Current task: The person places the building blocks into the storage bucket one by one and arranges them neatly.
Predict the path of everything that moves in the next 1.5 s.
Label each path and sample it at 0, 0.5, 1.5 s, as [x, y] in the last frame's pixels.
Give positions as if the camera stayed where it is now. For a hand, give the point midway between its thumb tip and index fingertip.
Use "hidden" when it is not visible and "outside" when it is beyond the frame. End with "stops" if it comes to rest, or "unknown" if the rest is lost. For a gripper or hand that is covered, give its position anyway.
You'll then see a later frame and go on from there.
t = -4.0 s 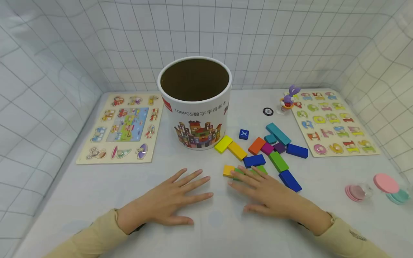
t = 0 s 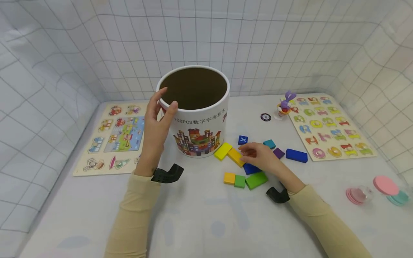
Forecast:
golden yellow rectangular block: [236, 157] [235, 159] [202, 107]
right hand: [232, 154] [227, 160] [198, 88]

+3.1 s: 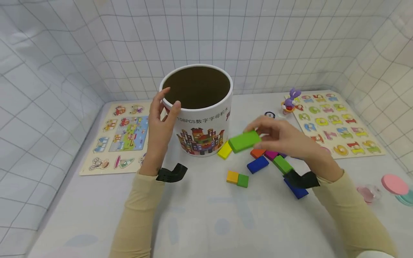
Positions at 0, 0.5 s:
green rectangular block: [245, 141] [209, 85]
right hand: [243, 138] [208, 82]

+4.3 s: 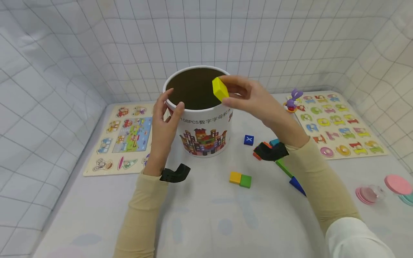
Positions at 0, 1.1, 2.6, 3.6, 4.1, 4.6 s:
green rectangular block: [285, 168] [285, 168] [285, 168] [272, 172] [232, 101] hidden
right hand: [216, 93] [251, 147] [233, 96] [266, 172] [230, 105] [213, 83]

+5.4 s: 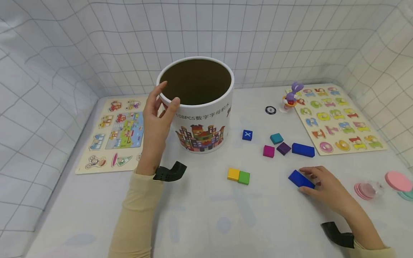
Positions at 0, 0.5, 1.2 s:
blue rectangular block: [301, 181] [263, 162] hidden
right hand: [291, 177] [254, 162] unknown

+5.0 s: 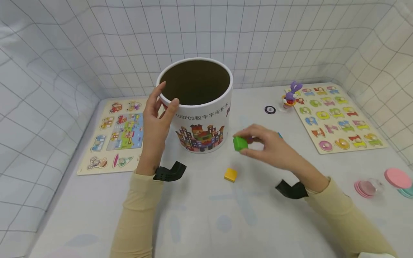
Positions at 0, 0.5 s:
small green square block: [240, 143] [201, 79]
right hand: [231, 145] [194, 79]

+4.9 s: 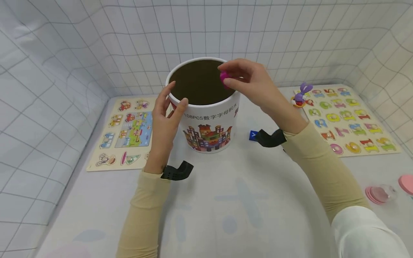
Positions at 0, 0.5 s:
right hand: [217, 76] [234, 74]

